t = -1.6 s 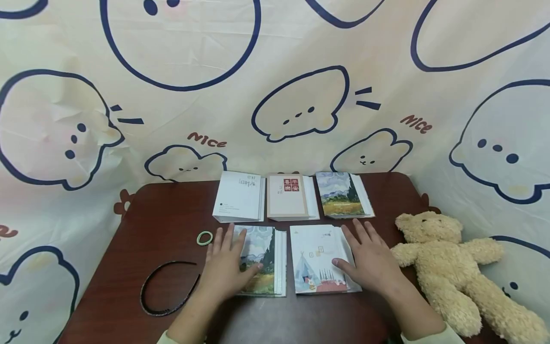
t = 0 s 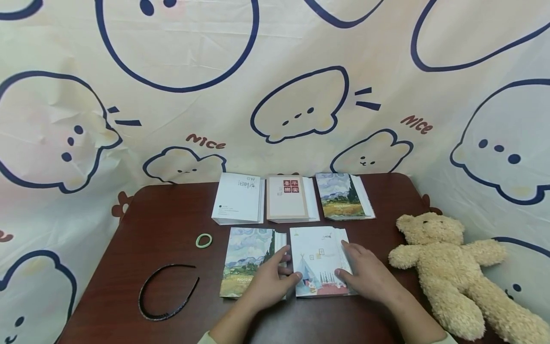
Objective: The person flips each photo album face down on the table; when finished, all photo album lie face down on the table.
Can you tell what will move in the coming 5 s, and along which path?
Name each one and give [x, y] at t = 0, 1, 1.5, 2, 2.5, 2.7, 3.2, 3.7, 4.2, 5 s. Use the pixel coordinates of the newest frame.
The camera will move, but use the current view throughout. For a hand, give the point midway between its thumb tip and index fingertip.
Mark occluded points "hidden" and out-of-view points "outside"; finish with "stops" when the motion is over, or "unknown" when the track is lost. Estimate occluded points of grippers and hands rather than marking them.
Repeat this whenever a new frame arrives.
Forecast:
white and pale blue photo album with tent illustration: [323, 262] [325, 259] [326, 256] [321, 253] [317, 250] [317, 249] [319, 246] [322, 246] [328, 245] [332, 245]
left hand: [291, 260] [292, 259] [298, 262] [299, 260] [299, 254] [301, 252] [307, 248] [312, 247] [319, 246] [323, 250]
right hand: [334, 257] [331, 259] [329, 257] [324, 255] [320, 253] [318, 252] [319, 243] [322, 234] [327, 235] [332, 241]

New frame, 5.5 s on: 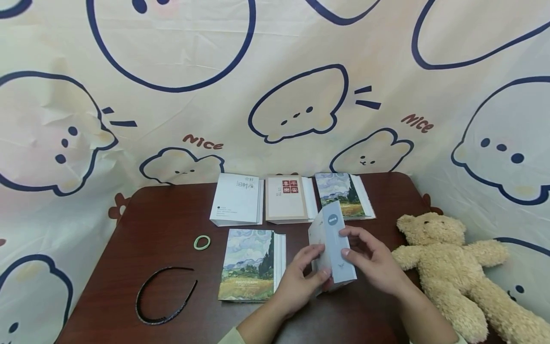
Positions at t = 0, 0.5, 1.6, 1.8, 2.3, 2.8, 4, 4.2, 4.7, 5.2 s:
white and pale blue photo album with tent illustration: [332, 247] [335, 249] [334, 255] stops
left hand: [322, 256] [319, 265] [311, 270] [311, 271] [309, 272] [308, 271] [274, 254] [267, 252] [244, 248] [229, 248]
right hand: [336, 242] [345, 242] [354, 251] [353, 252] [351, 258] [350, 258] [309, 254] [301, 253] [284, 253] [270, 257]

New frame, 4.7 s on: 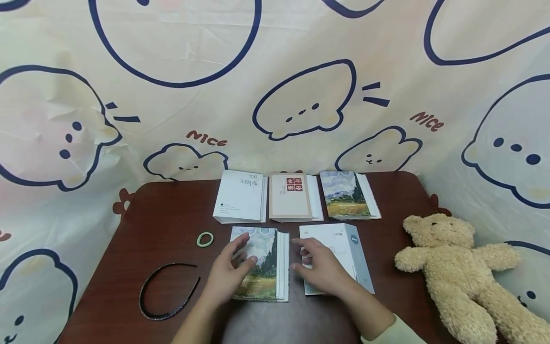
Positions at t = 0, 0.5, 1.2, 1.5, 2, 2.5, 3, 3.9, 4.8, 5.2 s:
wheat field painting photo album with green spine: [256, 264] [256, 264] [256, 264] [256, 264] [254, 262] [252, 260] [253, 257] [256, 255] [265, 253] [273, 252]
left hand: [246, 246] [232, 247] [228, 250] [227, 250] [224, 247] [228, 247] [230, 246] [234, 245] [247, 242] [257, 241]
right hand: [287, 252] [273, 256] [263, 262] [261, 263] [260, 261] [256, 260] [254, 258] [254, 255] [262, 240] [270, 235]

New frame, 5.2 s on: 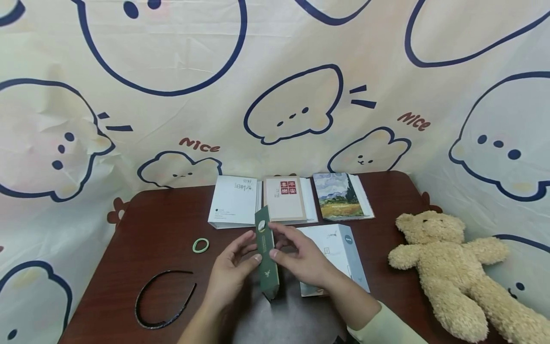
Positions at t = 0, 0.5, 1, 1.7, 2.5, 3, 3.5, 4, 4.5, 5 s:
wheat field painting photo album with green spine: [267, 254] [278, 253] [281, 254] [276, 258] [268, 263] [263, 267] stops
left hand: [251, 244] [264, 246] [269, 249] [261, 255] [252, 260] [247, 262] [246, 261] [245, 260] [234, 247] [215, 228]
right hand: [264, 238] [274, 240] [284, 238] [285, 241] [281, 252] [277, 256] [277, 257] [277, 256] [267, 249] [254, 232]

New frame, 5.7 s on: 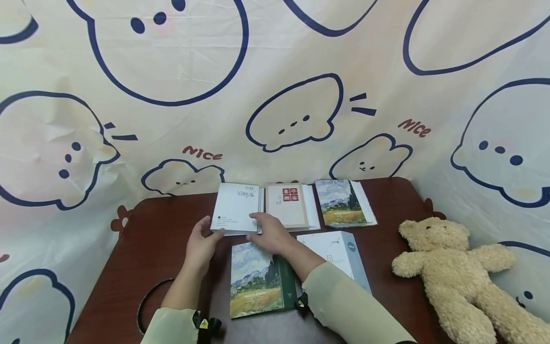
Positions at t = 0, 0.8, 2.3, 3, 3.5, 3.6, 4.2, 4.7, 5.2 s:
white photo album with black lettering: [237, 208] [237, 208] [227, 207] [224, 204] [221, 202] [220, 202] [222, 202] [226, 201] [236, 200]
left hand: [209, 223] [212, 220] [200, 218] [203, 212] [204, 211] [205, 211] [208, 210] [213, 209] [225, 211]
right hand: [242, 224] [237, 223] [229, 224] [223, 221] [220, 220] [220, 220] [225, 214] [229, 209] [239, 204]

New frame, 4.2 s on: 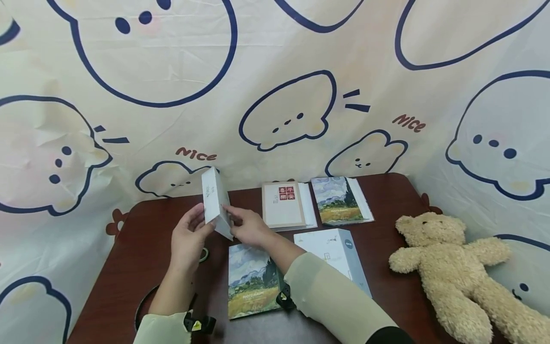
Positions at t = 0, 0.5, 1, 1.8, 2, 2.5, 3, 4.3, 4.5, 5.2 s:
white photo album with black lettering: [217, 203] [220, 202] [230, 201] [241, 201] [243, 201] [241, 203] [235, 205] stops
left hand: [203, 212] [208, 210] [220, 212] [234, 218] [234, 219] [232, 223] [227, 225] [222, 228] [223, 230] [232, 224]
right hand: [221, 215] [224, 210] [234, 204] [249, 205] [252, 206] [252, 211] [248, 215] [251, 218] [251, 219] [258, 214]

